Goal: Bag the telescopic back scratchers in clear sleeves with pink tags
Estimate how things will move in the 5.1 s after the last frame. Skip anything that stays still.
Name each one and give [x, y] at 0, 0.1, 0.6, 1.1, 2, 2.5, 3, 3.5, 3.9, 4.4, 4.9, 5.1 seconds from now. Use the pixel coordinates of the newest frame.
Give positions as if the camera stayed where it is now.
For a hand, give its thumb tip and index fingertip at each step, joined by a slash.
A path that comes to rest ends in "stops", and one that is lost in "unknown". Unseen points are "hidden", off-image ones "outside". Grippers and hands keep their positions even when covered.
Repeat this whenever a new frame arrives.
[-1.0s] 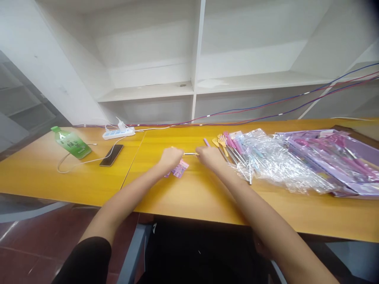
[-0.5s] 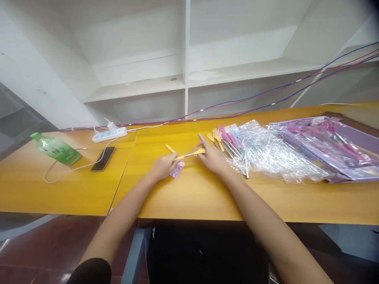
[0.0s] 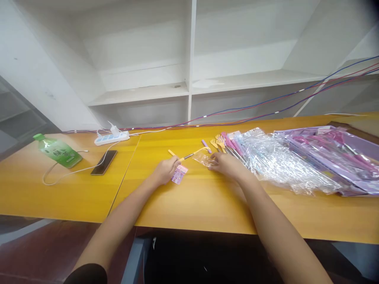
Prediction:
yellow telescopic back scratcher with handle: [191, 155] [190, 156] [185, 152] [178, 149] [212, 159] [204, 164] [202, 165] [201, 167] [200, 168] [205, 160] [198, 168] [198, 169]
clear plastic sleeve: [205, 160] [204, 160] [212, 150] [183, 152] [182, 159] [183, 158] [174, 157] [155, 167] [156, 168] [149, 162] [148, 155] [151, 156]
left hand: [179, 161]/[180, 165] [180, 162]/[180, 165] [195, 174]/[191, 169] [186, 164]/[178, 166] [186, 165]/[185, 153] [192, 172]/[189, 156] [185, 174]/[176, 143] [187, 179]/[186, 162] [189, 180]/[188, 162] [182, 164]/[178, 154] stops
right hand: [210, 167]/[211, 160] [209, 164]/[211, 158] [215, 140]/[223, 149] [208, 155]/[217, 167] [203, 150]/[202, 151] [190, 163]/[193, 163] [190, 164]/[195, 168] [189, 165]/[194, 170] [189, 165]/[195, 171] [200, 154]/[202, 163] [193, 166]/[191, 173] [192, 169]/[192, 175]

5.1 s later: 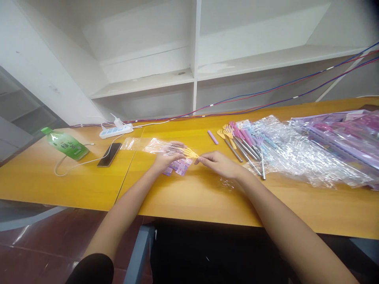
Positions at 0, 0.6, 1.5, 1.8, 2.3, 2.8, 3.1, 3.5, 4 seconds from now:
clear plastic sleeve: [154, 147] [151, 146] [158, 146] [161, 142] [163, 145] [162, 150] [158, 141] [157, 148] [157, 150]
left hand: [185, 156]/[182, 146] [181, 151]/[177, 151] [188, 157]/[184, 145] [186, 155]/[182, 145] [178, 143]/[180, 146] [183, 147]/[188, 152] [184, 148]/[190, 150] [183, 149]/[191, 153] [194, 160]/[191, 156]
right hand: [196, 160]/[196, 166] [194, 160]/[193, 168] [195, 156]/[194, 163] [196, 154]/[195, 162] [199, 151]/[197, 158] [197, 154]/[198, 162] [195, 158]/[196, 164] [195, 156]/[194, 157] [191, 166]/[192, 149]

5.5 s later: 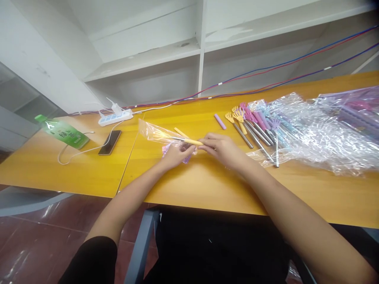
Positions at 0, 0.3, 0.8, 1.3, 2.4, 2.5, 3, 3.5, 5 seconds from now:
yellow telescopic back scratcher with handle: [179, 140] [179, 136] [174, 139] [177, 139] [179, 130] [181, 129] [185, 125] [190, 127] [194, 167]
clear plastic sleeve: [165, 134] [152, 131] [164, 134] [171, 138] [173, 122] [176, 121] [179, 115] [185, 113] [194, 162]
left hand: [196, 147]/[194, 148] [189, 138]/[186, 139] [200, 155]/[197, 158] [195, 145]/[197, 158] [190, 138]/[189, 137] [193, 140]/[192, 139] [201, 156]/[199, 144] [202, 155]/[202, 147] [191, 139]/[192, 132]
right hand: [199, 147]/[194, 147] [200, 144]/[199, 137] [197, 151]/[200, 152] [197, 150]/[200, 152] [197, 151]/[196, 151] [197, 150]/[196, 151] [196, 151]/[199, 151] [194, 152]/[205, 154] [190, 163]/[193, 164]

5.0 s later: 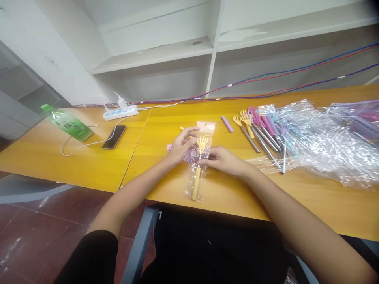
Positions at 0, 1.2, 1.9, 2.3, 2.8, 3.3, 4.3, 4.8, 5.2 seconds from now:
yellow telescopic back scratcher with handle: [199, 167] [199, 173] [200, 174] [198, 179] [198, 177] [198, 177] [203, 186] [205, 192] [204, 191]
clear plastic sleeve: [200, 162] [199, 170] [200, 169] [196, 169] [197, 169] [198, 172] [203, 183] stops
pink paper tag: hidden hidden hidden hidden hidden [198, 144] [210, 133] [203, 142] [201, 148]
left hand: [199, 139]/[199, 131] [195, 137]/[197, 133] [189, 134]/[189, 136] [182, 126]/[181, 127] [192, 134]/[192, 126] [193, 137]/[194, 125] [194, 138]/[203, 137] [194, 137]/[205, 138] [196, 140]/[204, 135]
right hand: [196, 163]/[198, 164] [196, 172]/[197, 174] [197, 173]/[199, 173] [195, 179]/[197, 180] [195, 171]/[201, 175] [198, 153]/[197, 148] [215, 133]/[217, 134] [209, 140]/[205, 141] [207, 145]/[201, 137]

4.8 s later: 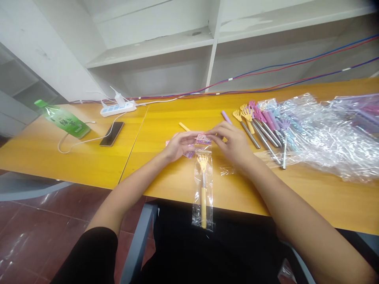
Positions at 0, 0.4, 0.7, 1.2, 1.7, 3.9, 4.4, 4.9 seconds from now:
yellow telescopic back scratcher with handle: [204, 188] [204, 187] [204, 185] [206, 186] [204, 183] hidden outside outside
clear plastic sleeve: [204, 183] [204, 182] [204, 180] [206, 181] [204, 179] hidden outside outside
pink paper tag: [203, 138] [201, 144] [202, 143] [202, 144] [202, 140] hidden outside outside
yellow back scratcher with bare metal shaft: [246, 129] [246, 129] [246, 129] [246, 129] [246, 129] [246, 129] [237, 116] [240, 120]
left hand: [193, 132]/[205, 134] [195, 136]/[203, 131] [202, 142]/[202, 124] [202, 142]/[201, 139] [204, 145]/[199, 136] [191, 140]/[195, 139] [194, 143]/[197, 144] [192, 142]/[196, 145]
right hand: [209, 136]/[204, 137] [206, 141]/[200, 133] [205, 138]/[202, 134] [205, 142]/[204, 143] [202, 143]/[201, 129] [362, 97]/[357, 100] [242, 121]/[243, 122] [241, 128]/[245, 124]

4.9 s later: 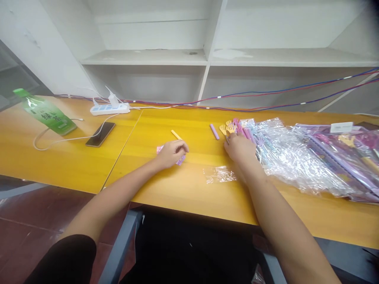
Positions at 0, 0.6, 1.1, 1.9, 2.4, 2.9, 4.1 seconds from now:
yellow back scratcher with bare metal shaft: [226, 135] [225, 143] [215, 142] [200, 140] [219, 140] [246, 132] [219, 136]
yellow handle grip: [176, 135] [176, 135] [176, 135] [173, 139] [177, 131] [176, 137] [169, 130]
left hand: [182, 150]/[186, 153] [179, 148]/[183, 151] [169, 137]/[174, 130] [175, 141]/[174, 141] [172, 136]/[179, 128] [179, 137]/[179, 136] [173, 126]/[177, 135]

